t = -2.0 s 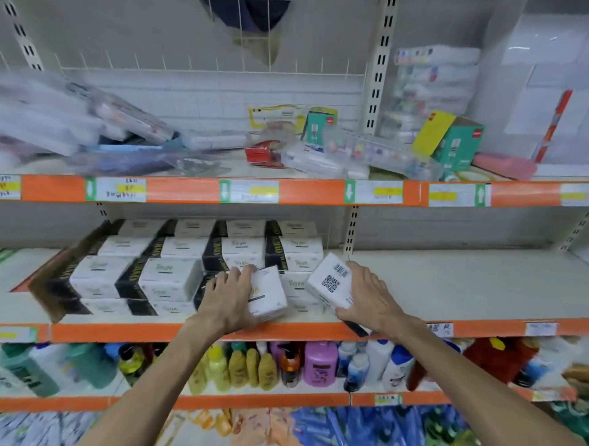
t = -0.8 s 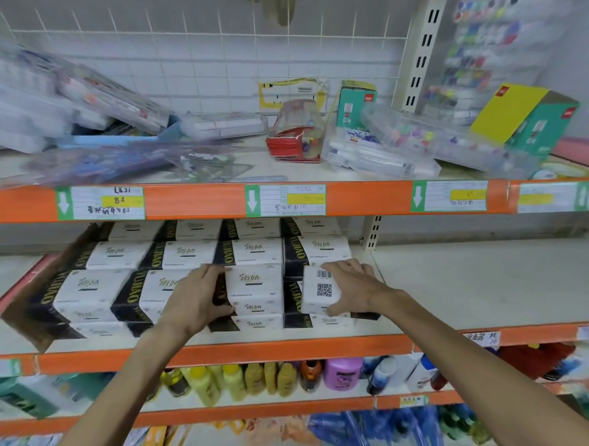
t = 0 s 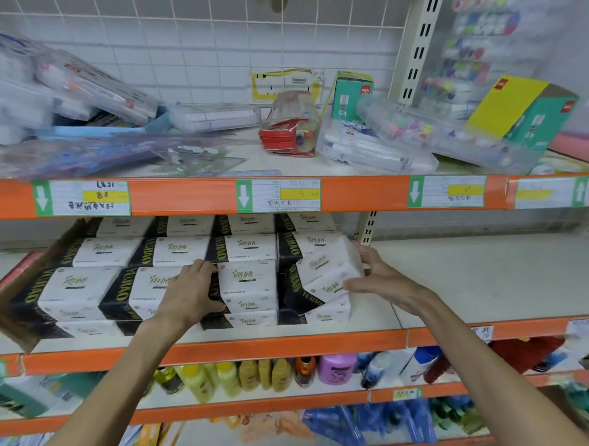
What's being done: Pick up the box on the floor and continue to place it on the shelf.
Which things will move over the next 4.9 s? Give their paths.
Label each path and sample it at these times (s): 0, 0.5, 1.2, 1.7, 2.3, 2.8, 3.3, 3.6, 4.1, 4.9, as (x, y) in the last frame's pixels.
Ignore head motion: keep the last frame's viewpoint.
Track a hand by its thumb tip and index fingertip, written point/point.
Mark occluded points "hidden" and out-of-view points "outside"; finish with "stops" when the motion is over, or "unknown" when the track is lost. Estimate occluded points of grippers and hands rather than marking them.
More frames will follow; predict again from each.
white and black tissue pack: hidden hidden outside outside outside outside outside outside outside (510, 365)
left hand: (226, 304)/(216, 267) (226, 304)/(216, 268) (277, 315)/(271, 283) (446, 421)/(439, 396) outside outside outside outside outside (565, 410)/(484, 346)
right hand: (345, 288)/(349, 251) (327, 301)/(342, 264) (367, 308)/(387, 283) (560, 427)/(557, 393) outside outside outside outside outside outside

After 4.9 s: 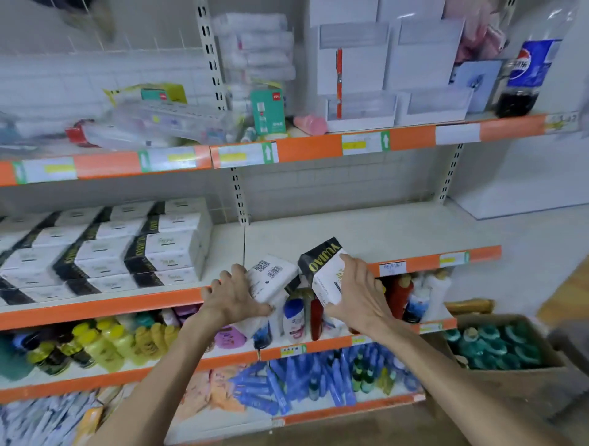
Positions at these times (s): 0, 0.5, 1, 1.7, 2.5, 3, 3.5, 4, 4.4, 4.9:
white and black tissue pack: (265, 287) (243, 259) (247, 246) (240, 246) (231, 233) (230, 227) stops
white and black tissue pack: (327, 272) (291, 252) (294, 243) (304, 239) (280, 230) (277, 222) stops
left hand: (278, 308)/(244, 275) (251, 265)/(223, 246) (240, 236)/(238, 246) (242, 254)/(234, 232) (221, 239)/(226, 230) (222, 246)/(227, 220) (231, 251)/(234, 228) (317, 344)/(318, 330) (332, 437)/(327, 419) outside
right hand: (323, 307)/(343, 255) (286, 271)/(298, 233) (294, 253)/(300, 231) (310, 247)/(303, 225) (287, 235)/(273, 223) (289, 230)/(270, 216) (283, 236)/(279, 217) (371, 339)/(366, 322) (407, 442)/(410, 422) outside

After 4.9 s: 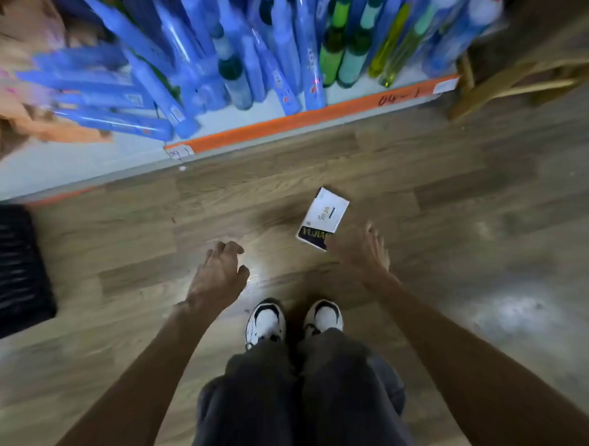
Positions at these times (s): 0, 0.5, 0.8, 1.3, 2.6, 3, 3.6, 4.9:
left hand: (242, 268)/(241, 252) (258, 225)/(259, 224) (255, 242)/(259, 237) unknown
right hand: (330, 238)/(362, 228) (301, 217)/(337, 203) (314, 215)/(347, 193) unknown

